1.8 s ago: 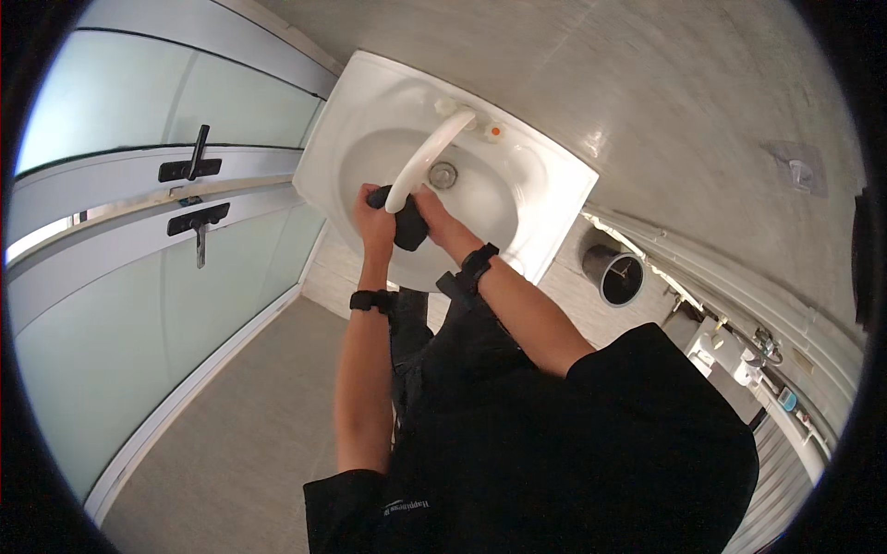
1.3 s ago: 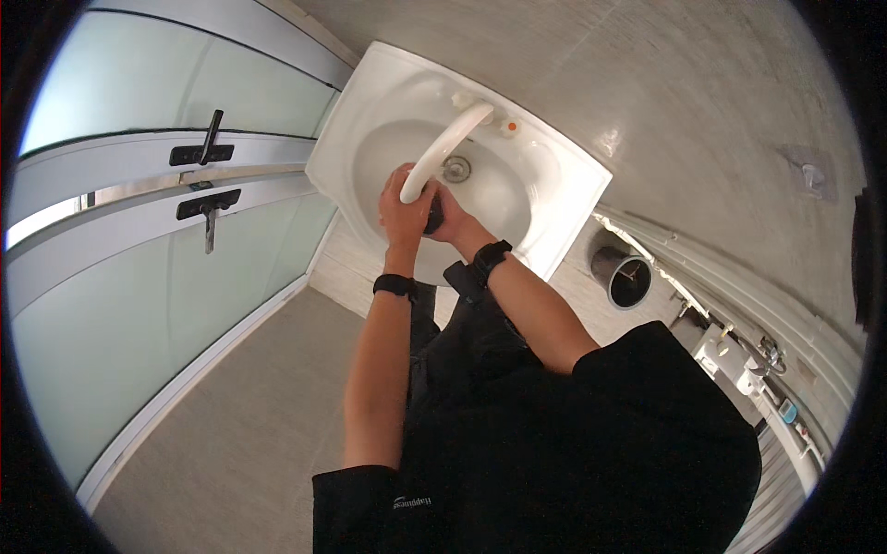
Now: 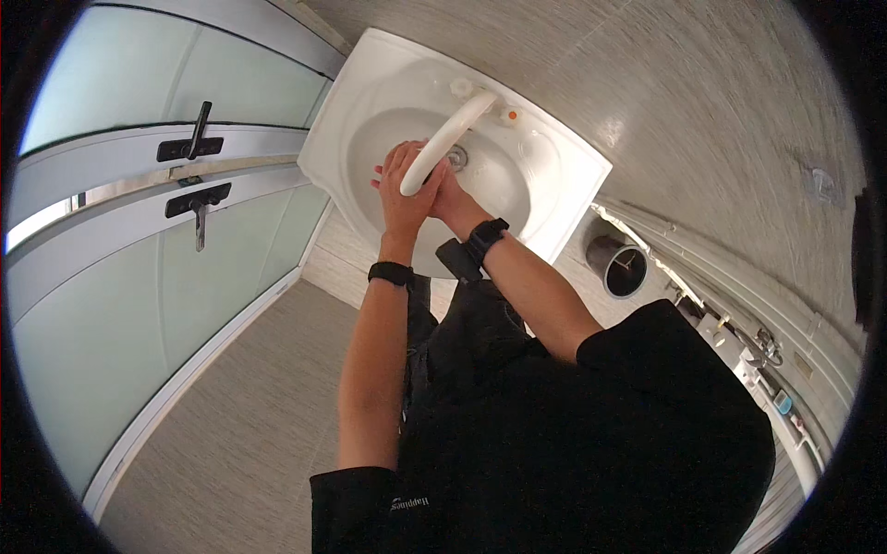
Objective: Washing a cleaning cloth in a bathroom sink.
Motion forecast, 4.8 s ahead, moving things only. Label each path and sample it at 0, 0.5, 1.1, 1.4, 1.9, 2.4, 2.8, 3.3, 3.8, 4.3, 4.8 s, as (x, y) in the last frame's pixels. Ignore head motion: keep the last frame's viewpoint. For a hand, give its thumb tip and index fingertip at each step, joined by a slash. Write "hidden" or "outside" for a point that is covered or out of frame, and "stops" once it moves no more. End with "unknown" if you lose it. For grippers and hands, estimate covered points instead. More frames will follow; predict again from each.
dark grey and green cleaning cloth: (417, 197) (412, 198) (428, 214) (435, 195) (446, 181) (429, 176) (422, 176) (435, 198) (423, 193) (416, 191) (457, 190)
left hand: (442, 164)/(427, 161) (407, 157)/(412, 169) (407, 174)/(431, 170) (411, 170)/(413, 166) (405, 163)/(412, 161) (417, 193)/(398, 170) (411, 181)/(410, 177) (398, 178)/(408, 177) (401, 189)/(408, 183) (398, 157)/(419, 155) (459, 177)/(452, 153)
right hand: (433, 139)/(404, 147) (426, 164)/(421, 176) (407, 191)/(422, 191) (434, 159)/(443, 156) (481, 150)/(464, 158) (447, 140)/(429, 139) (430, 142)/(420, 140) (438, 151)/(415, 162) (426, 141)/(415, 162) (434, 161)/(429, 148) (477, 162)/(447, 159)

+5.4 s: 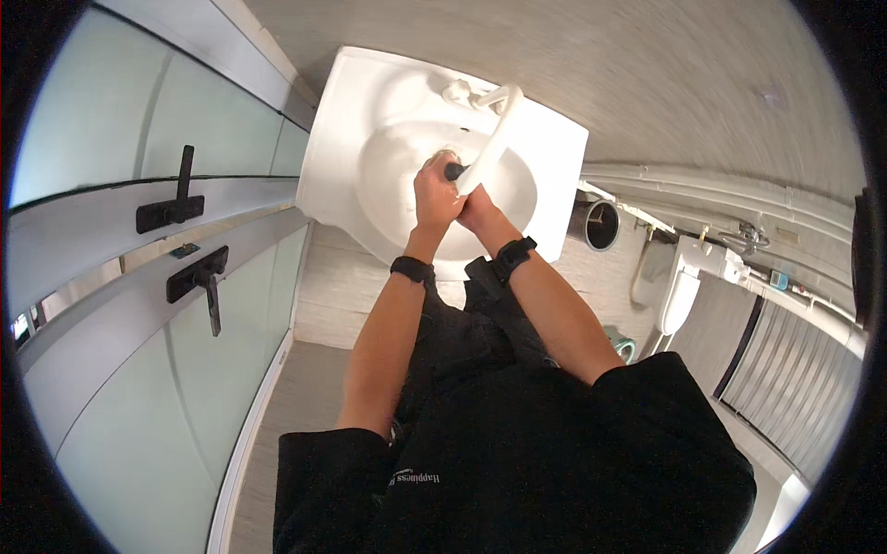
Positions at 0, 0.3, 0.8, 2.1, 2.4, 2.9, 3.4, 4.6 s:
dark grey and green cleaning cloth: (455, 172) (480, 192) (446, 181) (472, 196) (490, 192) (476, 182) (484, 176) (483, 199)
left hand: (473, 179)/(456, 170) (490, 185)/(476, 170) (449, 168)/(454, 181) (459, 174)/(450, 141) (460, 177)/(449, 157) (469, 171)/(467, 161) (449, 159)/(453, 170) (483, 147)/(482, 157)
right hand: (457, 164)/(438, 166) (466, 162)/(429, 174) (463, 172)/(459, 179) (483, 182)/(482, 183) (515, 164)/(495, 174) (508, 166)/(493, 167) (511, 146)/(480, 148) (493, 157)/(463, 162)

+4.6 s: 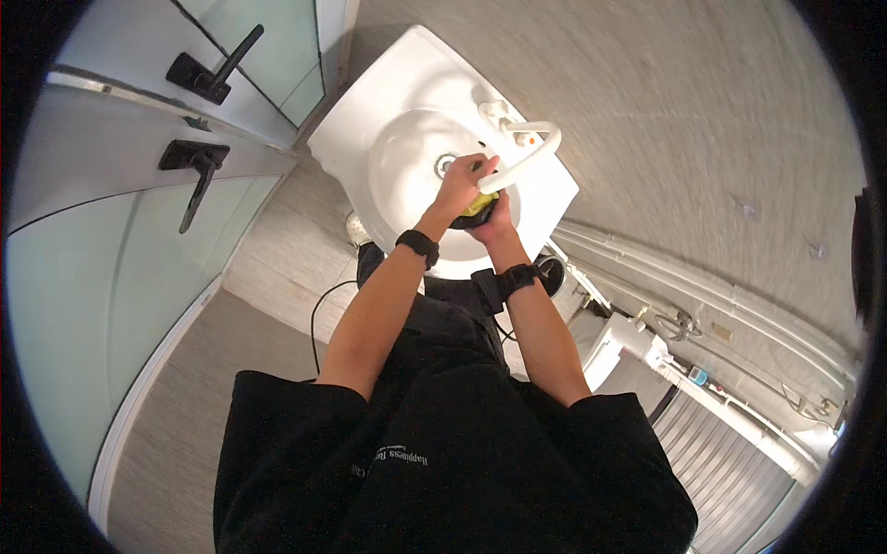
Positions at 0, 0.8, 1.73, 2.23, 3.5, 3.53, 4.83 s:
dark grey and green cleaning cloth: (475, 209) (475, 193) (455, 188) (450, 196) (465, 176) (464, 176) (458, 196)
left hand: (499, 164)/(492, 173) (487, 175)/(475, 170) (451, 170)/(447, 176) (455, 176)/(466, 175) (422, 178)/(432, 162) (423, 177)/(430, 162) (444, 192)/(432, 191)
right hand: (497, 177)/(468, 171) (493, 174)/(463, 171) (459, 175)/(466, 174) (456, 184)/(464, 177) (495, 180)/(482, 169) stops

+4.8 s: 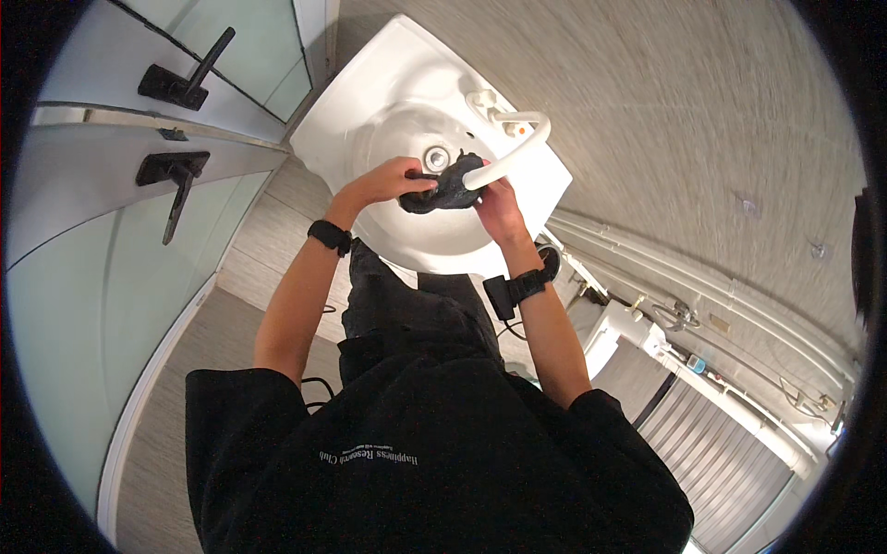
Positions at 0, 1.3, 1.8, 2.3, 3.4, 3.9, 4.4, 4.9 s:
dark grey and green cleaning cloth: (448, 190) (463, 168) (445, 190) (449, 203) (458, 210) (452, 217) (453, 207) (453, 180)
left hand: (432, 186)/(420, 185) (423, 161)/(414, 162) (443, 151)/(447, 153) (465, 184)/(469, 170) (465, 155)/(460, 178) (472, 151)/(474, 168) (476, 148)/(469, 171) (474, 176)/(462, 151)
right hand: (486, 173)/(477, 160) (500, 169)/(479, 160) (465, 188)/(449, 183) (477, 187)/(443, 187) (469, 193)/(452, 187) (470, 188)/(445, 191) (457, 185)/(422, 188) (477, 159)/(457, 156)

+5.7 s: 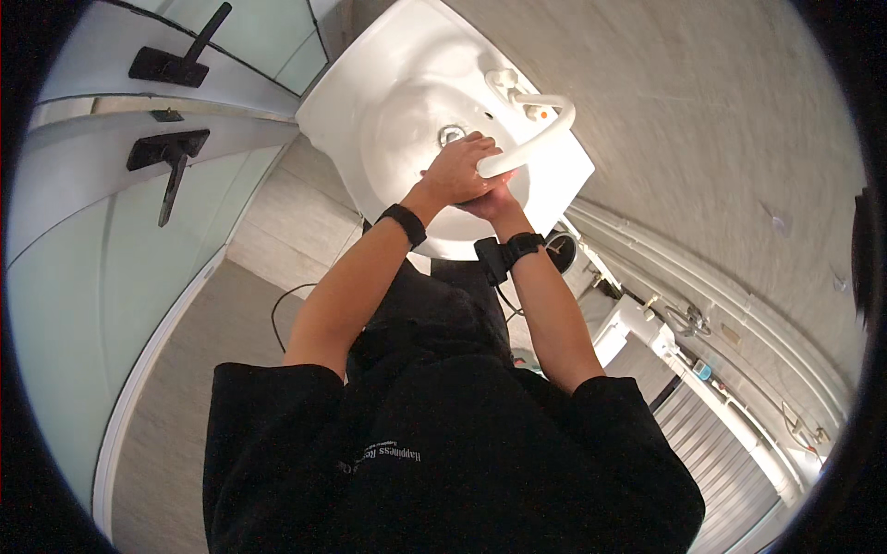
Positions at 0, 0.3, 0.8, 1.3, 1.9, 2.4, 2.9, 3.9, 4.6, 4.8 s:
dark grey and green cleaning cloth: (471, 201) (493, 149) (460, 175) (427, 172) (446, 167) (469, 170) (451, 156) (448, 175) (450, 161) (450, 166)
left hand: (508, 173)/(498, 157) (503, 168)/(496, 153) (472, 129)/(466, 144) (426, 149)/(432, 151) (455, 138)/(460, 141) (462, 115)/(464, 119) (428, 142)/(432, 118) (422, 143)/(431, 139) (443, 139)/(448, 136) (439, 131)/(439, 139)
right hand: (482, 149)/(445, 151) (485, 162)/(458, 159) (473, 146)/(461, 151) (433, 153)/(440, 156) (447, 143)/(461, 153) (488, 158)/(495, 155) (498, 159)/(495, 158) (488, 150)/(471, 164) (484, 154)/(466, 149) (481, 158)/(468, 155)

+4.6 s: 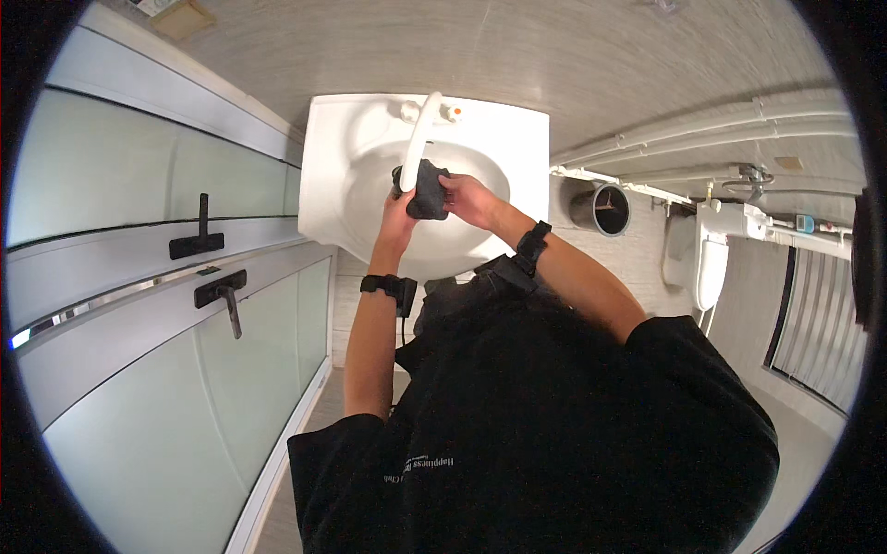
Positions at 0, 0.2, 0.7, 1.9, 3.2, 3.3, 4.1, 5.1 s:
dark grey and green cleaning cloth: (425, 193) (430, 197) (424, 199) (416, 195) (426, 207) (423, 209) (427, 216) (428, 208)
left hand: (408, 181)/(418, 176) (404, 177)/(414, 182) (418, 186)/(421, 176) (407, 166)/(400, 161) (429, 178)/(421, 178) (429, 177)/(421, 177) (434, 177)/(421, 164) (427, 186)/(414, 180)
right hand: (443, 171)/(430, 177) (443, 176)/(440, 180) (432, 165)/(415, 173) (446, 173)/(432, 196) (435, 178)/(415, 189) (438, 177)/(416, 190) (425, 179)/(402, 192) (433, 175)/(416, 201)

